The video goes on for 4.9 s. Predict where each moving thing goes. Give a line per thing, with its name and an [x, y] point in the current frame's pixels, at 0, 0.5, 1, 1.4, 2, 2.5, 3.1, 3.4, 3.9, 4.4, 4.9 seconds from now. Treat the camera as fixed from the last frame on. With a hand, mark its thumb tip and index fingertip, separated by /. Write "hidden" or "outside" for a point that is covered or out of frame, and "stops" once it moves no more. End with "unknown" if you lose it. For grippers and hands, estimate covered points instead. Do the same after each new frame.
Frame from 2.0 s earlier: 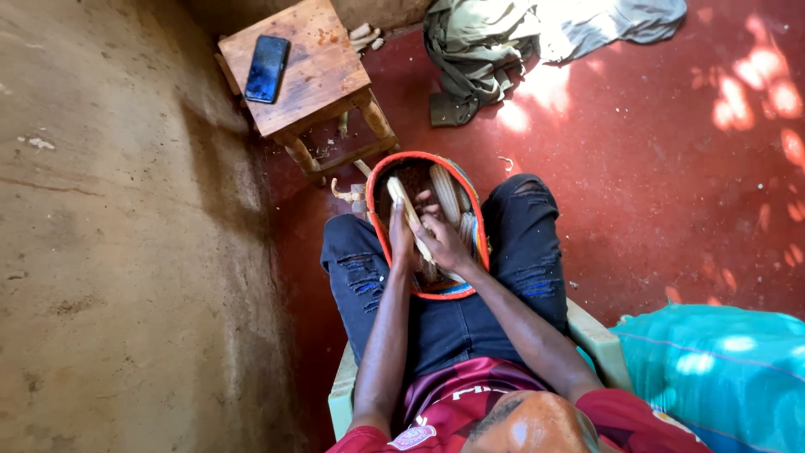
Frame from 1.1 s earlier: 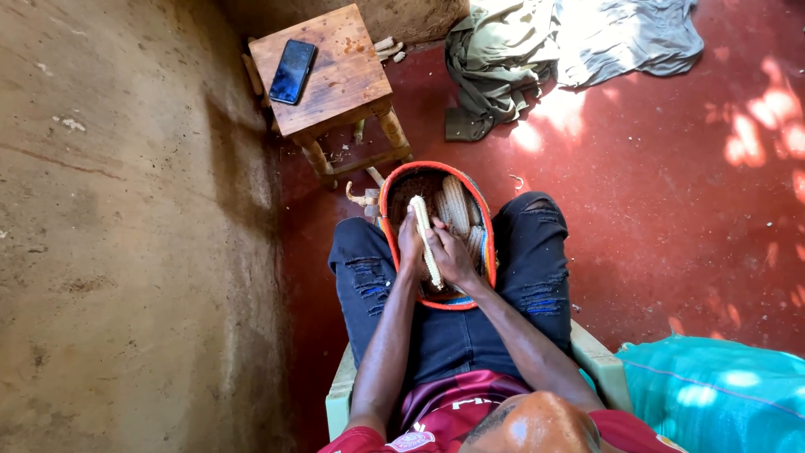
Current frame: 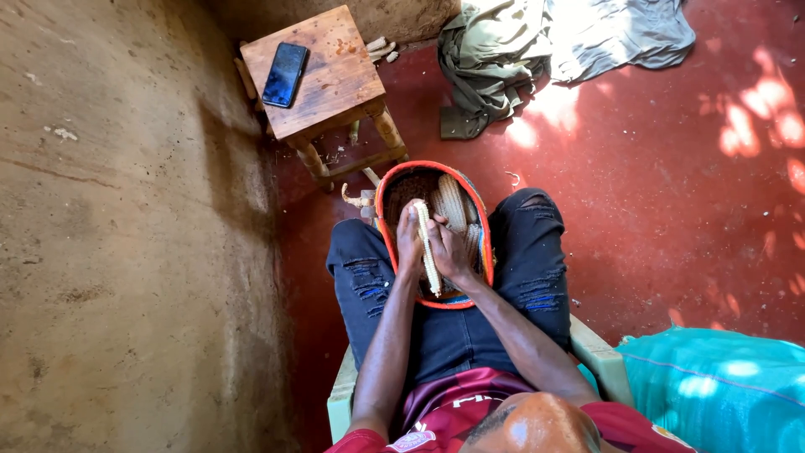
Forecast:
slim, partly shelled maize cob: [428, 247] [429, 254] [430, 254] [432, 254] [435, 257] [438, 264] [431, 257] [431, 257] [430, 255] [426, 238] [430, 235]
left hand: [412, 209]/[416, 201] [411, 210]/[418, 199] [411, 212]/[419, 205] [411, 211]/[419, 206] [411, 215]/[421, 212] [409, 217]/[420, 218] [402, 212]/[416, 216] [402, 213]/[416, 218] [398, 203]/[415, 212] [397, 186]/[410, 195] [408, 195]/[428, 209]
right hand: [430, 221]/[421, 231] [425, 220]/[425, 211] [426, 207]/[415, 220] [435, 208]/[421, 215] [440, 205]/[423, 215] [427, 211]/[414, 212] [416, 229]/[415, 226] [429, 225]/[424, 236] [424, 234]/[424, 244] [425, 233]/[421, 243] [430, 223]/[425, 235]

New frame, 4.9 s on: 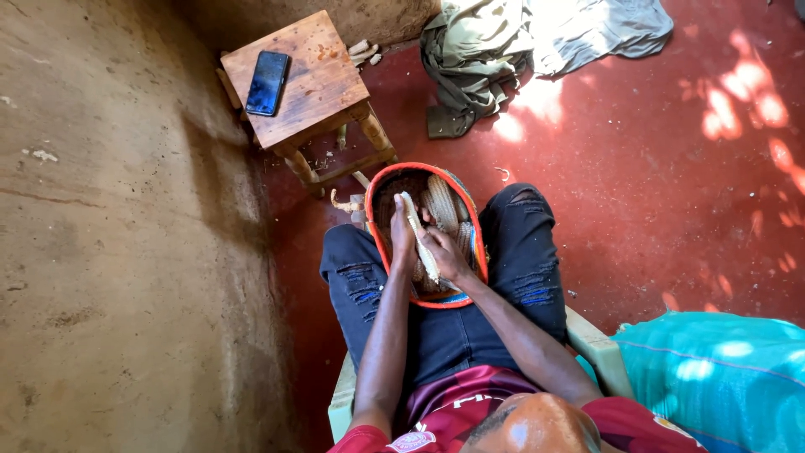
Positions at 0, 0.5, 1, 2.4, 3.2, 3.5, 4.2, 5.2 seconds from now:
slim, partly shelled maize cob: [419, 237] [409, 234] [409, 236] [403, 236] [402, 233] [404, 233] [412, 234] [419, 251]
left hand: [394, 198]/[416, 211] [377, 199]/[401, 207] [376, 199]/[400, 209] [373, 206]/[391, 206] [372, 205]/[390, 207] [371, 204]/[391, 209] [392, 196]/[407, 209] [384, 201]/[405, 211]
right hand: [418, 224]/[414, 237] [416, 230]/[414, 241] [418, 234]/[420, 250] [422, 244]/[417, 249] [413, 257]/[414, 249] [417, 251]/[417, 258] [410, 244]/[417, 237] [408, 237]/[412, 237]

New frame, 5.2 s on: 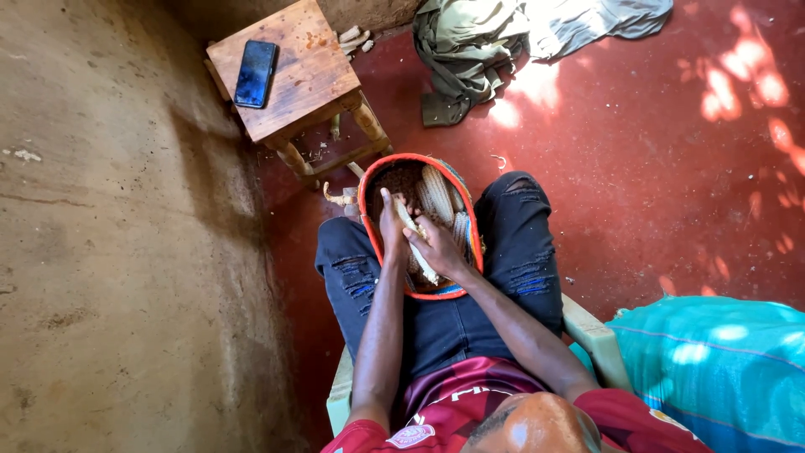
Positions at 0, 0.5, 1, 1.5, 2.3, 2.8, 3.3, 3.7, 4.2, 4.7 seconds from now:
slim, partly shelled maize cob: [416, 243] [416, 244] [416, 245] [421, 244] [379, 196] [377, 203] [378, 211] [444, 190] [598, 183] hidden
left hand: [380, 192]/[401, 203] [384, 193]/[402, 208] [391, 193]/[402, 208] [386, 195]/[405, 212] [338, 156]/[346, 167] [328, 158]/[341, 166] [334, 164]/[347, 173] [410, 206]/[406, 194] [430, 225]/[427, 221] [409, 243]/[411, 235]
right hand: [405, 229]/[409, 229] [406, 226]/[410, 238] [402, 231]/[407, 223] [416, 209]/[410, 222] [414, 214]/[412, 215] [413, 221]/[409, 221] [411, 223]/[403, 217] [477, 217]/[473, 206] [610, 174]/[606, 181] unknown

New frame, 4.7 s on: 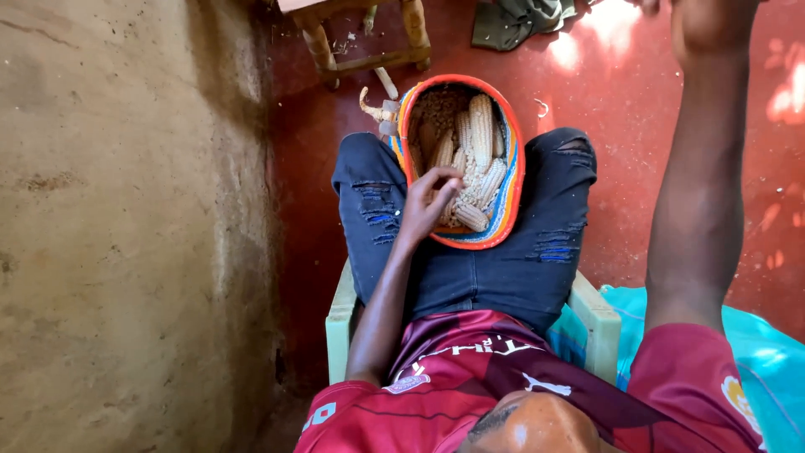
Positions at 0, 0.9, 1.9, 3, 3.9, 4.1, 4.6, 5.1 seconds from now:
striped woven basket with orange rim: [460, 162] [473, 120] [474, 120] [470, 166] stops
full white maize cob: hidden [423, 147] [427, 141] [464, 191] [465, 195] stops
left hand: [458, 180]/[461, 171] [415, 164]/[411, 151] [425, 154]/[413, 136] [446, 144]/[456, 131] [450, 147]/[460, 138] [445, 142]/[454, 144] [453, 143]/[459, 147] [451, 146]/[457, 144]

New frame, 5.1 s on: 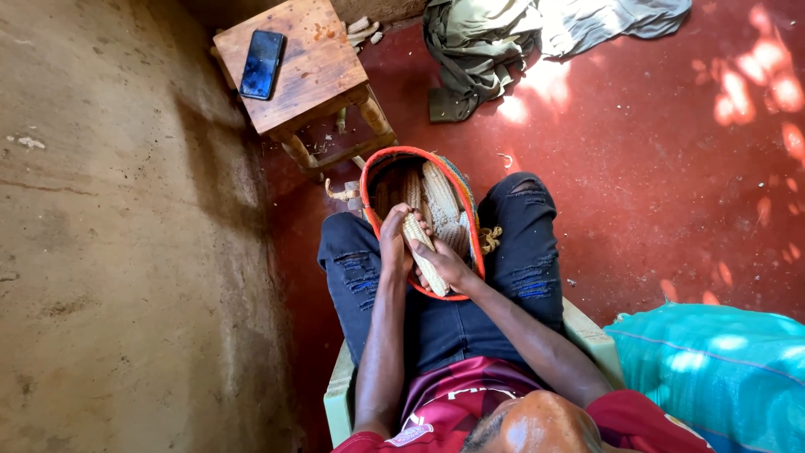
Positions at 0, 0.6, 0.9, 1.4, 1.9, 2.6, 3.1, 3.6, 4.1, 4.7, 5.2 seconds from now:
right hand: [411, 241]/[413, 249] [413, 240]/[413, 248] [419, 232]/[414, 247] [419, 234]/[413, 251] [418, 236]/[413, 252] [417, 236]/[414, 251] [414, 240]/[419, 245] [415, 237]/[420, 242] [419, 233]/[421, 244] [424, 226]/[418, 248] [420, 233]/[417, 250]

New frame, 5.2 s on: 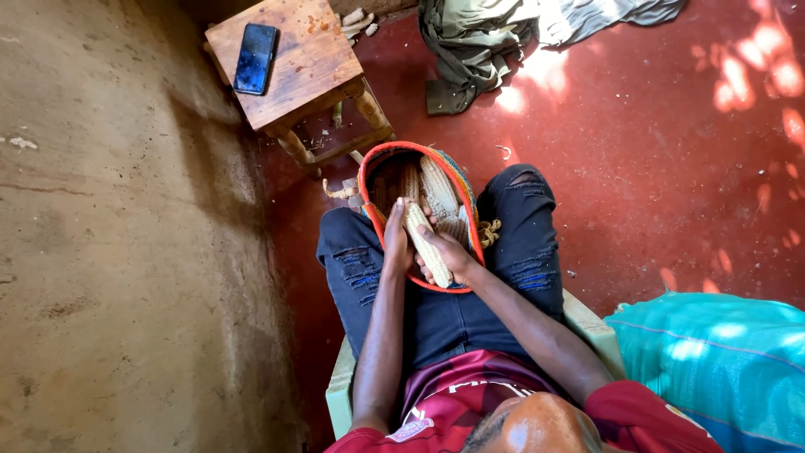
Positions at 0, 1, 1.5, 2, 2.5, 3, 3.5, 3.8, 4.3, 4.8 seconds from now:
right hand: [417, 225]/[415, 242] [416, 225]/[413, 249] [416, 223]/[412, 249] [421, 220]/[412, 254] [424, 217]/[410, 253] [424, 218]/[414, 250] [420, 222]/[415, 252] [417, 225]/[414, 254] [415, 226]/[409, 246] [408, 203]/[405, 201]

